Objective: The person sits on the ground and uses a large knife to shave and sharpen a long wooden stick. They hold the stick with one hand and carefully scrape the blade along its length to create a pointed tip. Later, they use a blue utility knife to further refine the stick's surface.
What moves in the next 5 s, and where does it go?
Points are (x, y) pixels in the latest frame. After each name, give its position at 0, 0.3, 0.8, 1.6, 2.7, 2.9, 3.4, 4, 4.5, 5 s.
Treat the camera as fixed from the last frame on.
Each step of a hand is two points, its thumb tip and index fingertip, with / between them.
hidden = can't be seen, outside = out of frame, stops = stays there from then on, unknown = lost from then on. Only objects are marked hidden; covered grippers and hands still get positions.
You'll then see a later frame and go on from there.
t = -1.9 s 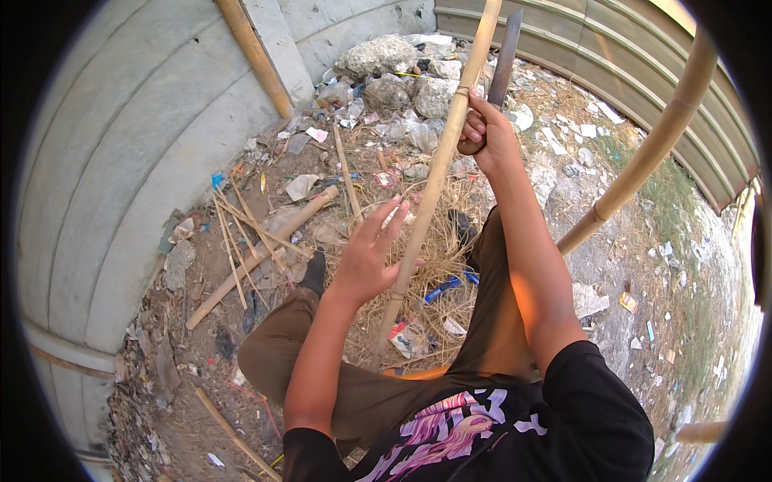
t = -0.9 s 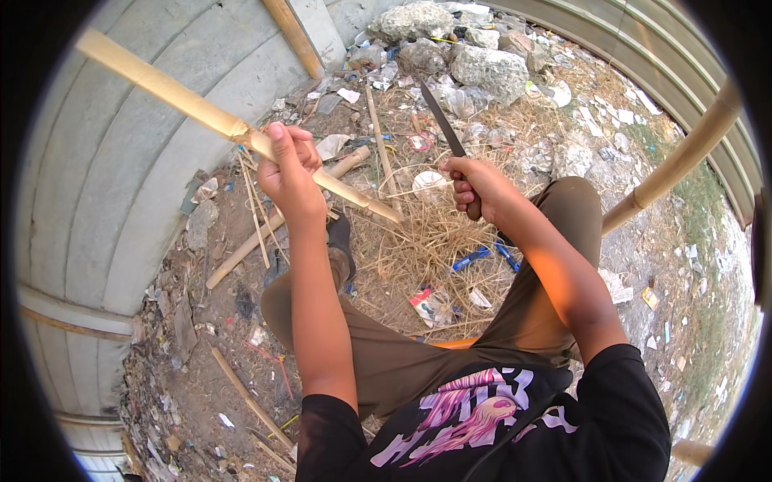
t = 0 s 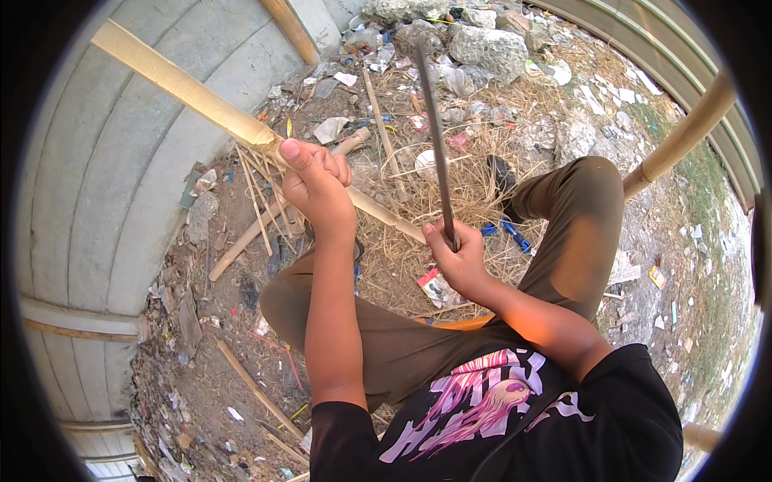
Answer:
long flat bamboo strip: (330, 184) (368, 178) (349, 171) (349, 174) (351, 176) (354, 173) (349, 178) (352, 174) (350, 169) (357, 174)
large dark machete with wooden handle: (439, 163) (406, 212) (405, 225) (415, 241) (532, 177) (420, 244) (444, 190) (455, 180) (490, 142) (478, 148)
left hand: (281, 145)/(316, 174) (333, 130)/(359, 163) (310, 128)/(340, 164) (308, 126)/(337, 164) (314, 129)/(339, 168) (313, 128)/(339, 168) (307, 127)/(333, 166) (313, 122)/(339, 160) (310, 124)/(340, 158) (318, 130)/(351, 163)
right hand: (427, 231)/(433, 246) (423, 264)/(434, 276) (421, 274)/(432, 289) (423, 279)/(433, 285) (446, 248)/(452, 266) (422, 278)/(434, 294) (427, 256)/(437, 273) (434, 243)/(441, 258) (437, 231)/(448, 248) (444, 222)/(453, 241)

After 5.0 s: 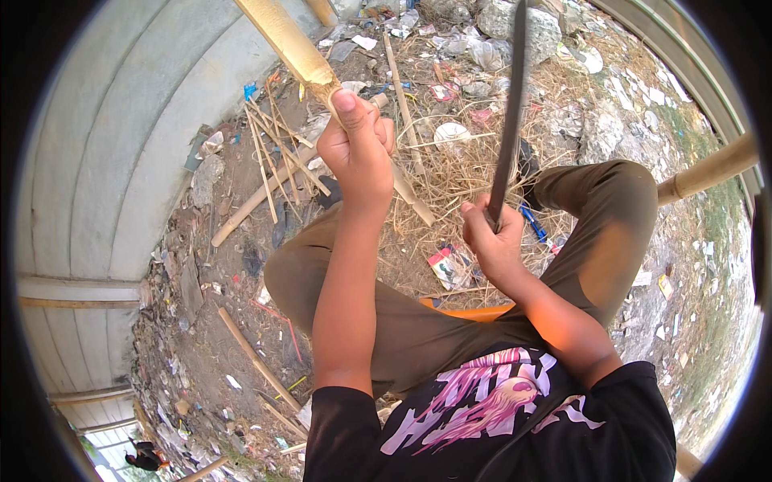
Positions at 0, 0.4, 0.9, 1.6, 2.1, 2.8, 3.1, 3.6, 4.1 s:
long flat bamboo strip: (374, 151) (388, 155) (374, 154) (386, 153) (392, 144) (381, 148) (371, 144) (381, 145) (384, 147)
large dark machete with wooden handle: (510, 130) (437, 174) (425, 185) (550, 172) (492, 153) (427, 206) (503, 132) (427, 200) (455, 196)
left hand: (330, 98)/(368, 136) (354, 100)/(382, 139) (337, 98)/(365, 137) (365, 87)/(385, 121) (377, 79)/(390, 118) (333, 90)/(363, 131) (324, 88)/(351, 133) (338, 84)/(360, 134) (349, 82)/(368, 129)
right hand: (465, 207)/(473, 229) (444, 235)/(450, 250) (438, 250)/(445, 260) (456, 222)/(459, 238) (445, 237)/(455, 249) (431, 258)/(441, 268) (464, 205)/(472, 223) (434, 246)/(449, 248) (445, 233)/(454, 250)

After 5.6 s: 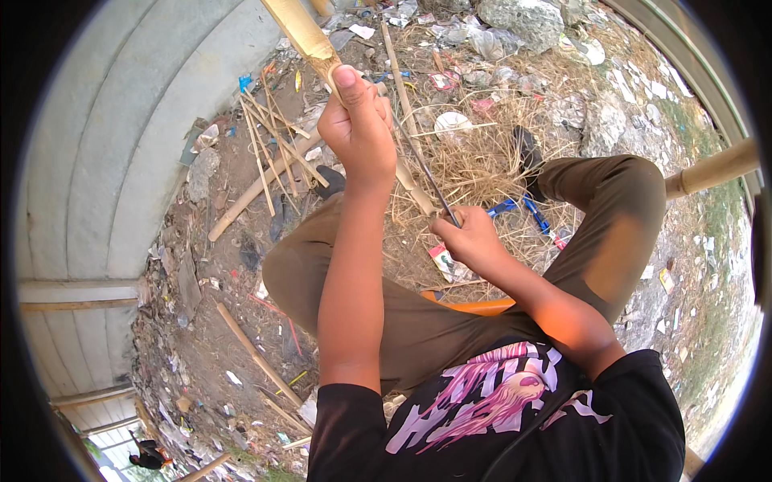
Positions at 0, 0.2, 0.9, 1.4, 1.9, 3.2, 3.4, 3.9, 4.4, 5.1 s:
long flat bamboo strip: (376, 139) (370, 136) (367, 141) (366, 137) (357, 136) (339, 141) (343, 140) (324, 134) (316, 135) (255, 184)
large dark machete with wooden handle: (431, 178) (549, 134) (415, 182) (429, 206) (413, 187) (398, 168) (452, 232) (408, 197) (440, 230) (448, 183)
left hand: (339, 71)/(365, 113) (331, 70)/(357, 114) (322, 79)/(356, 117) (322, 79)/(359, 116) (309, 80)/(346, 115) (278, 85)/(314, 123) (286, 88)/(325, 119) (266, 92)/(307, 114) (256, 96)/(299, 123) (133, 194)/(194, 185)
right hand: (436, 226)/(452, 235) (458, 193)/(469, 219) (434, 223)/(444, 231) (449, 251)/(456, 257) (437, 228)/(444, 235) (427, 236)/(437, 241) (460, 255)/(464, 263) (425, 243)/(433, 251) (447, 274)/(452, 275) (473, 204)/(481, 210)

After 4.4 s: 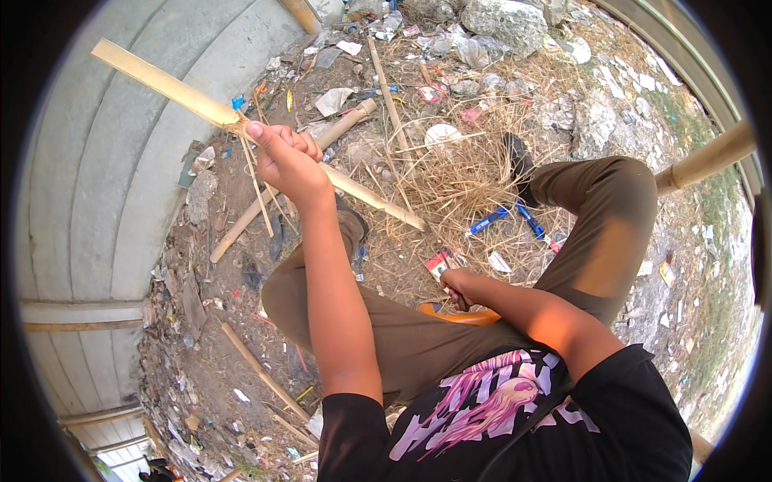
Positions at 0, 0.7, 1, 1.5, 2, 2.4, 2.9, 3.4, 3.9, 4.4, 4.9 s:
long flat bamboo strip: (304, 163) (249, 215) (250, 222) (244, 219) (293, 219) (344, 276) (364, 226) (389, 157) (364, 207) (377, 193) (379, 204)
large dark machete with wooden handle: (434, 243) (441, 197) stops
blue utility knife: (486, 221) (486, 221) (489, 217) (477, 224) (445, 137) (382, 162) (381, 198) (452, 150) (465, 158) (481, 126) (419, 148)
left hand: (244, 129)/(287, 152) (135, 230)/(192, 218) (141, 247)/(191, 231) (141, 249)/(191, 229) (209, 331)/(221, 272) (295, 406)/(290, 342) (330, 385)/(364, 366) (362, 358)/(401, 358) (339, 200)/(317, 185) (359, 149)/(386, 173) (361, 155)/(383, 177)
right hand: (445, 285)/(450, 286) (467, 214)/(476, 220) (492, 231)/(488, 213) (478, 227)/(480, 223) (386, 94)/(399, 122) (356, 175)/(364, 172) (355, 190)/(360, 177) (382, 111)/(397, 112) (371, 122)/(382, 125) (423, 101)/(414, 114) (392, 144)/(399, 147)

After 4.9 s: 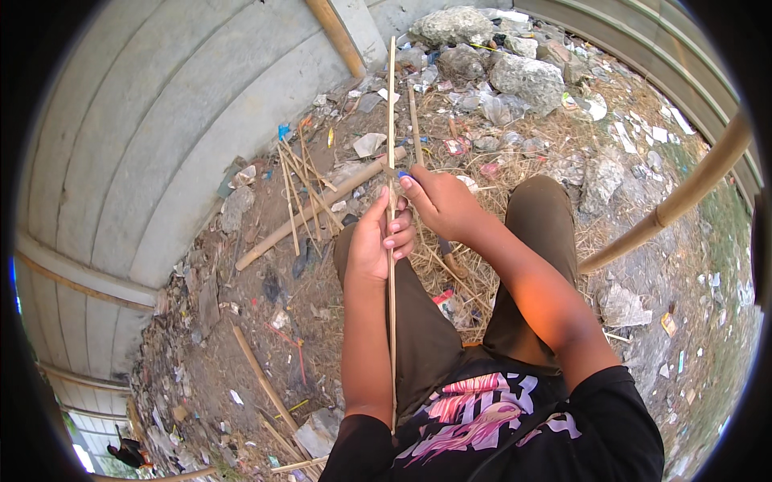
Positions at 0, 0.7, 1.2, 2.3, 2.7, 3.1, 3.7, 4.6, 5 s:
long flat bamboo strip: (391, 229) (393, 241) (393, 249) (406, 338) (385, 290) (395, 234) (402, 239) (422, 338) (388, 272)
blue utility knife: (408, 178) (411, 193) (410, 195) (490, 120) (436, 171) (429, 187) (414, 198) (487, 128) (431, 196)
left hand: (382, 189)/(397, 208) (383, 201)/(398, 220) (384, 206)/(399, 226) (392, 329)/(408, 355) (374, 284)/(394, 306) (387, 205)/(401, 218) (394, 210)/(409, 229) (414, 343)/(418, 362) (380, 262)/(400, 279)
right hand: (406, 183)/(413, 187) (409, 203)/(429, 193) (406, 206)/(432, 198) (479, 119)/(496, 137) (436, 175)/(446, 184) (423, 196)/(436, 191) (415, 175)/(429, 191) (488, 134)/(491, 148) (422, 185)/(435, 199)

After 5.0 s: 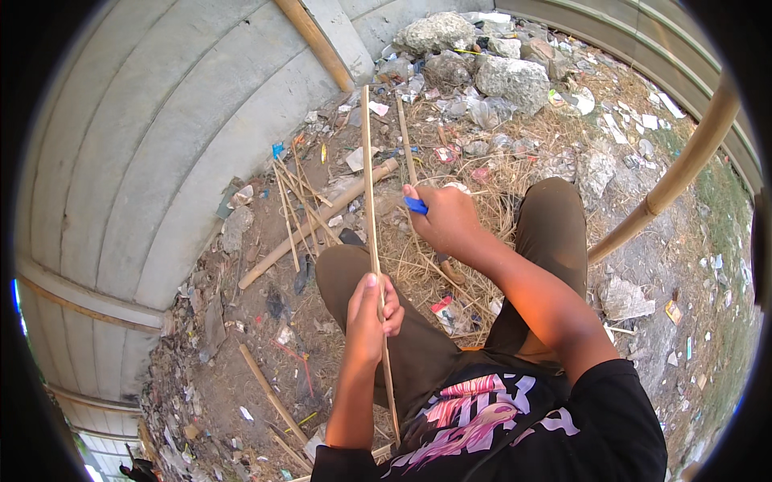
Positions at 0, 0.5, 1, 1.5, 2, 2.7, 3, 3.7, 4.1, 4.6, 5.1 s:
long flat bamboo strip: (378, 283) (388, 237) (385, 240) (422, 279) (373, 285) (392, 275) (396, 323) (375, 243) (383, 233) (392, 266) (403, 378)
blue utility knife: (416, 206) (404, 210) (397, 214) (440, 135) (396, 208) (408, 177) (438, 133) (388, 205) (391, 196) (399, 172) (456, 120)
left hand: (369, 274)/(390, 289) (381, 218)/(398, 231) (375, 231)/(398, 252) (416, 278)/(431, 303) (366, 286)/(387, 303) (391, 273)/(401, 299) (396, 322)/(402, 347) (363, 226)/(381, 251) (370, 223)/(400, 246) (380, 260)/(407, 285) (390, 376)/(412, 394)
right hand: (406, 197)/(421, 209) (399, 188)/(413, 200) (400, 177)/(413, 194) (440, 134)/(446, 148) (397, 200)/(413, 210) (415, 153)/(424, 173) (440, 127)/(443, 146) (386, 189)/(399, 197) (393, 171)/(403, 184) (410, 144)/(418, 166) (453, 132)/(458, 143)

